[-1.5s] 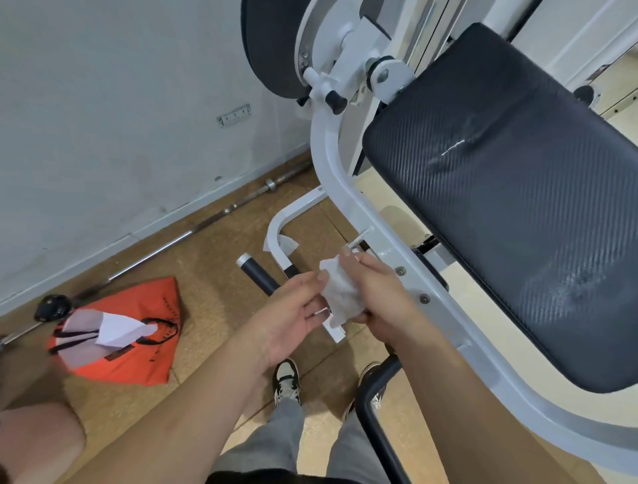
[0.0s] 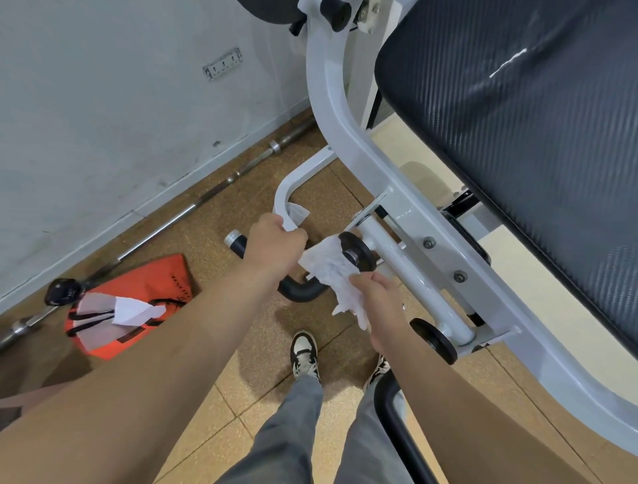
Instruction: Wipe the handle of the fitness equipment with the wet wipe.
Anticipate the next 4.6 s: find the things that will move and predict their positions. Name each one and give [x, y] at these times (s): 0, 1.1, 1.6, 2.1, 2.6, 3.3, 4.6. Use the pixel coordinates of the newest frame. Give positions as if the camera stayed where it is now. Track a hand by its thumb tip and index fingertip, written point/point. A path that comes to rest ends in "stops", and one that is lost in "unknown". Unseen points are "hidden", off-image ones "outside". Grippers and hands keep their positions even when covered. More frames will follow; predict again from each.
crumpled white wet wipe: [334, 271] [339, 291] [338, 293] [344, 293] [354, 270] [331, 301] [337, 275]
left hand: [301, 233]/[291, 221] [358, 292]/[348, 296] [354, 282]/[346, 285] [344, 274]/[344, 275] [332, 272]/[335, 259] [334, 279]/[335, 279] [308, 293]/[314, 273]
right hand: [349, 279]/[352, 292] [402, 228]/[435, 208] [403, 228]/[434, 212] [404, 229]/[435, 220] [402, 227]/[433, 220] [404, 226]/[434, 215] [399, 227]/[438, 215]

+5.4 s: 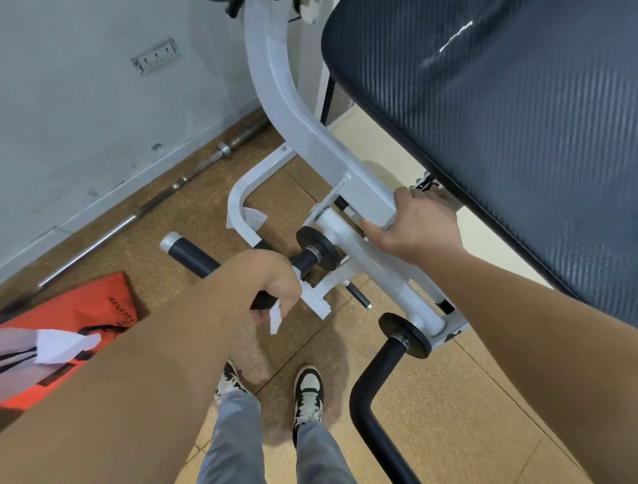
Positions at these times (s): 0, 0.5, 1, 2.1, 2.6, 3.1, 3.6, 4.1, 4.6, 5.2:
crumpled white wet wipe: [276, 314] [275, 296] [269, 307] [257, 302] [282, 280] [196, 266] [203, 246] [169, 275] [205, 261] [200, 290]
left hand: [277, 318]/[271, 313] [240, 306]/[242, 296] [229, 309]/[246, 283] [212, 293]/[224, 277] [262, 291]/[246, 289] [204, 289]/[206, 243] [170, 267]/[198, 256] [179, 277]/[184, 267] [180, 257]/[186, 257] [243, 296]/[236, 298]
right hand: [358, 213]/[399, 203] [359, 215]/[400, 203] [361, 216]/[390, 184] [357, 209]/[386, 189] [355, 208]/[385, 188] [355, 208]/[386, 189] [356, 209]/[385, 191] [354, 208]/[385, 185] [359, 209]/[387, 190] [357, 209]/[386, 192]

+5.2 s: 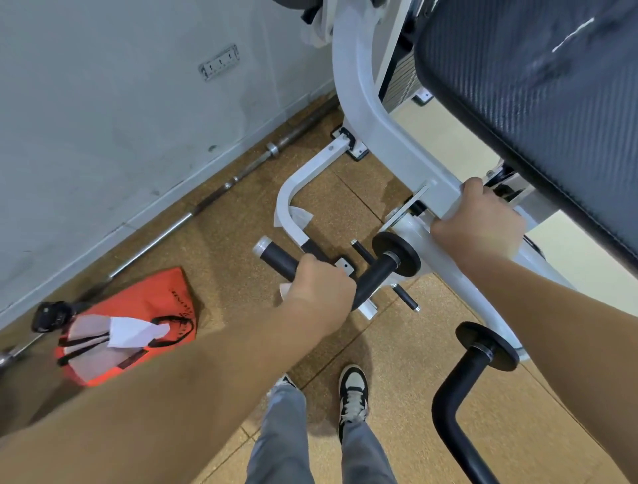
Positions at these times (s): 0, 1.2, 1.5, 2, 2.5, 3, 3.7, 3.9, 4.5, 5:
crumpled white wet wipe: [287, 291] [397, 280] [393, 293] [395, 272] [377, 287] [260, 226] [291, 305] [288, 260] [383, 292] [377, 290]
left hand: [325, 299]/[322, 300] [416, 286]/[374, 263] [403, 277]/[390, 284] [381, 275]/[376, 285] [370, 284]/[368, 263] [252, 245]/[251, 202] [300, 316]/[296, 302] [285, 258]/[281, 245] [383, 299]/[387, 288] [379, 315]/[367, 264]
right hand: [436, 214]/[469, 197] [433, 213]/[465, 196] [433, 214]/[463, 195] [436, 216]/[460, 192] [437, 218]/[459, 195] [429, 220]/[469, 187] [445, 271]/[477, 196] [443, 272]/[477, 196] [446, 268]/[476, 196] [439, 278]/[478, 196]

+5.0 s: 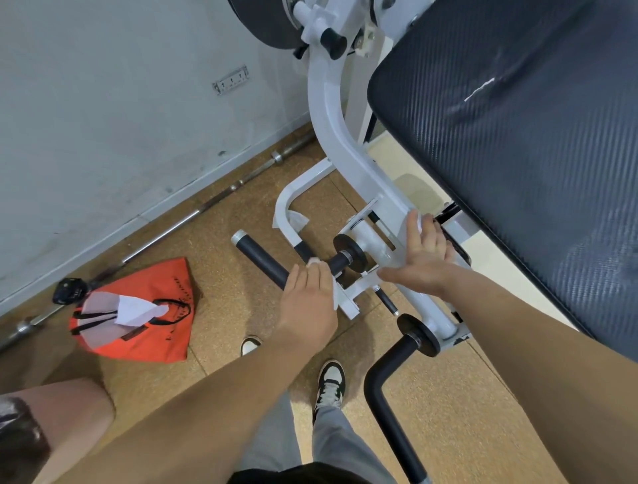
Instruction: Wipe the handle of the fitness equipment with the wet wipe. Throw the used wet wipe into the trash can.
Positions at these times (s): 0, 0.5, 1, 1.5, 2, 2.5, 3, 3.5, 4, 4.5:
crumpled white wet wipe: [327, 279] [337, 262] [231, 235] [261, 272] [262, 242] [308, 288] [330, 333] [246, 372] [56, 445] outside
left hand: [326, 300]/[321, 258] [332, 294]/[335, 248] [219, 245]/[234, 234] [284, 297]/[261, 270] [254, 253]/[257, 233] [296, 298]/[314, 273] [313, 332]/[325, 313] [262, 391]/[250, 362] [46, 446]/[47, 438] outside
right hand: [376, 273]/[413, 209] [376, 273]/[413, 209] [356, 293]/[364, 267] [338, 300]/[336, 294] [343, 322]/[337, 329] [361, 330]/[361, 347] [356, 329]/[348, 332] [260, 367]/[254, 360] [46, 439]/[46, 429] outside

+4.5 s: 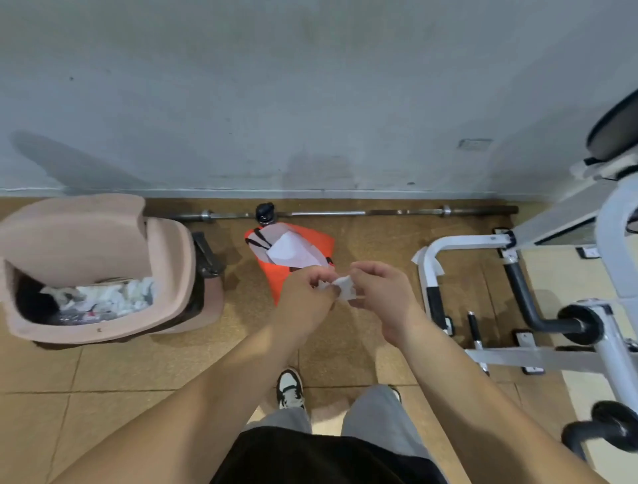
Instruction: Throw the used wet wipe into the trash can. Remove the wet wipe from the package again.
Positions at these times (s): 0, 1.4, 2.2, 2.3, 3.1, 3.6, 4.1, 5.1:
left hand: [334, 289]/[341, 284] [83, 302]/[75, 304] outside outside outside outside outside outside
right hand: [355, 274]/[348, 272] [101, 274]/[99, 275] outside outside outside outside outside outside

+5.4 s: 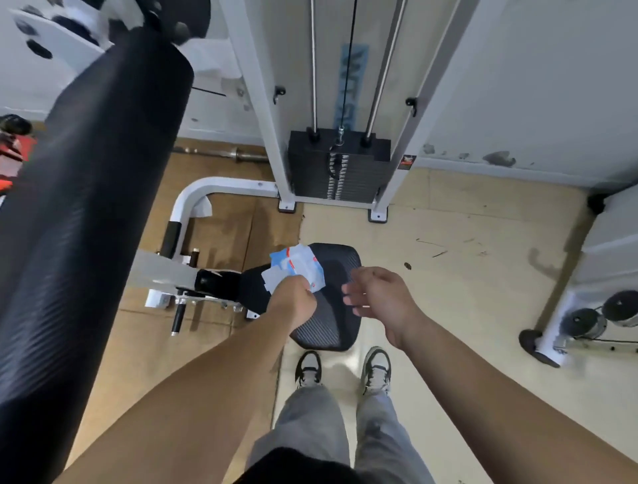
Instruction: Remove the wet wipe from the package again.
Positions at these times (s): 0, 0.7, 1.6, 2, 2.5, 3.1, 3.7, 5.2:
left hand: [306, 295]/[310, 294] [300, 274]/[298, 269] [293, 272]/[291, 274] [291, 273]/[290, 278] [285, 266]/[286, 271] [297, 278]/[296, 277] [271, 268]/[270, 269] [264, 254]/[273, 261]
right hand: [358, 273]/[352, 279] [333, 261]/[330, 265] [300, 272]/[316, 270] [300, 271]/[319, 267] [299, 273]/[321, 267] [298, 271]/[321, 264] [298, 272]/[320, 264] [298, 279]/[322, 266]

